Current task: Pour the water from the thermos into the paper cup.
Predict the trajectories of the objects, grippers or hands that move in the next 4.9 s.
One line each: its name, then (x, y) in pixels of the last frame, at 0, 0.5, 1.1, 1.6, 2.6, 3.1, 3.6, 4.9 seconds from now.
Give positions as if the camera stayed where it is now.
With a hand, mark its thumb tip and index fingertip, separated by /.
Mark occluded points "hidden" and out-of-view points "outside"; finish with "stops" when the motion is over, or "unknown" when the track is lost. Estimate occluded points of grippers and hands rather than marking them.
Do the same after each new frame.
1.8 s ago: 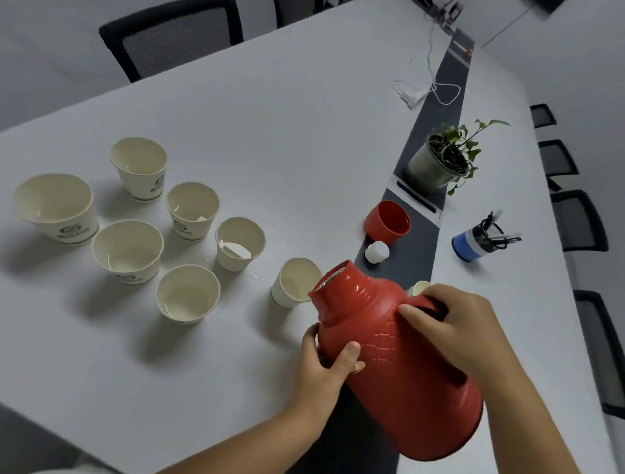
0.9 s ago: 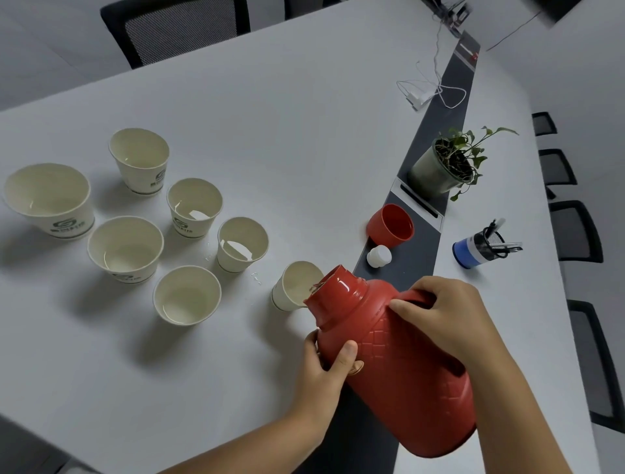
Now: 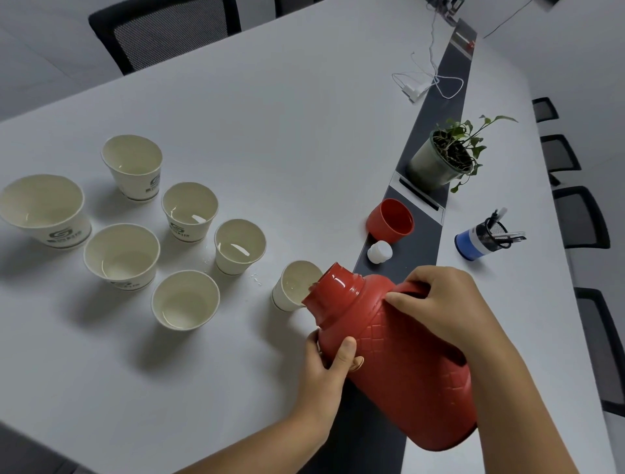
red thermos: (395, 358) (391, 354) (389, 293) (368, 228) (362, 220) (362, 220) (362, 220) (381, 235)
white paper cup: (427, 296) (427, 296) (427, 296) (427, 296) (430, 307) (393, 351) (269, 341) hidden
left hand: (354, 345)/(344, 325) (374, 349)/(338, 315) (417, 303)/(392, 240) (394, 243)/(382, 188) (339, 378)/(324, 359) (280, 400)/(285, 381) (161, 414)/(158, 403) (381, 250)/(392, 199)
right hand: (384, 290)/(392, 291) (399, 311)/(413, 315) (418, 303)/(440, 316) (394, 246)/(408, 254) (397, 316)/(439, 306) (350, 361)/(391, 337) (236, 357)/(274, 327) (393, 270)/(396, 278)

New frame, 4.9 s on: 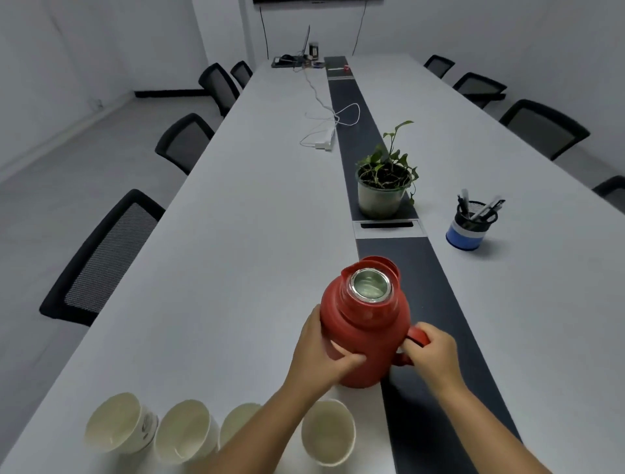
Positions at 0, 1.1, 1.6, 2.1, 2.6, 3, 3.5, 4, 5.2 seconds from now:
red thermos: (365, 323) outside outside outside outside outside outside outside outside
left hand: (368, 358)/(344, 301) outside outside outside outside outside outside outside outside
right hand: (402, 345)/(408, 354) outside outside outside outside outside outside outside outside

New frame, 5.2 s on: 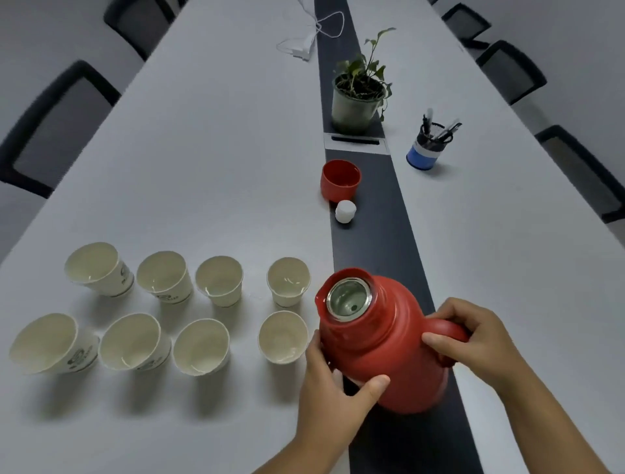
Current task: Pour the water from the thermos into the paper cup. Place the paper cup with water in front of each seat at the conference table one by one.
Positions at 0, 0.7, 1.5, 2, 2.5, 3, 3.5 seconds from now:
red thermos: (381, 340) (381, 214) (364, 213) stops
white paper cup: (283, 337) (283, 337) (283, 337) (286, 339) (338, 396) hidden hidden
white paper cup: (202, 347) (202, 347) (202, 347) (203, 350) (238, 375) hidden hidden
left hand: (392, 382)/(337, 325) (394, 228)/(374, 180) (269, 343)/(267, 319) (235, 374)/(184, 339) (257, 405)/(240, 353) unknown
right hand: (416, 339)/(426, 337) (407, 228)/(414, 233) (362, 317)/(372, 296) (265, 376)/(284, 322) (297, 415)/(340, 384) unknown

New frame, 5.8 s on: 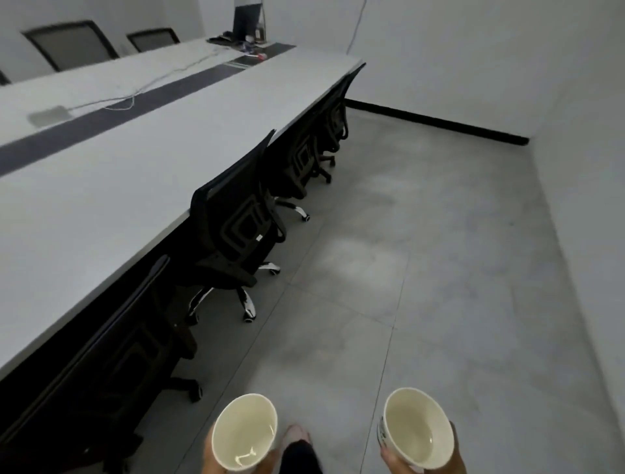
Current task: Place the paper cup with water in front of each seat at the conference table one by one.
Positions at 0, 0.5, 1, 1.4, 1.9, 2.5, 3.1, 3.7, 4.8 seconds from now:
white paper cup: hidden hidden (197, 169) (103, 170) (62, 184) (110, 152) (151, 141) (148, 140) hidden
white paper cup: hidden hidden (149, 236) outside outside outside outside outside hidden

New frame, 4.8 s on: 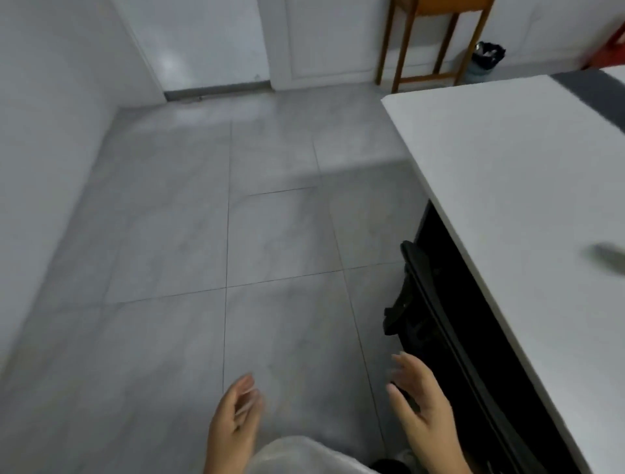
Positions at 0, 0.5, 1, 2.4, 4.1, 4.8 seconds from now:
left hand: (257, 401)/(253, 376) (237, 258)/(232, 243) (241, 134)/(239, 124) (456, 18)/(465, 12) outside outside
right hand: (384, 395)/(388, 362) (312, 256)/(316, 240) (307, 131)/(308, 118) (475, 34)/(489, 22) outside outside

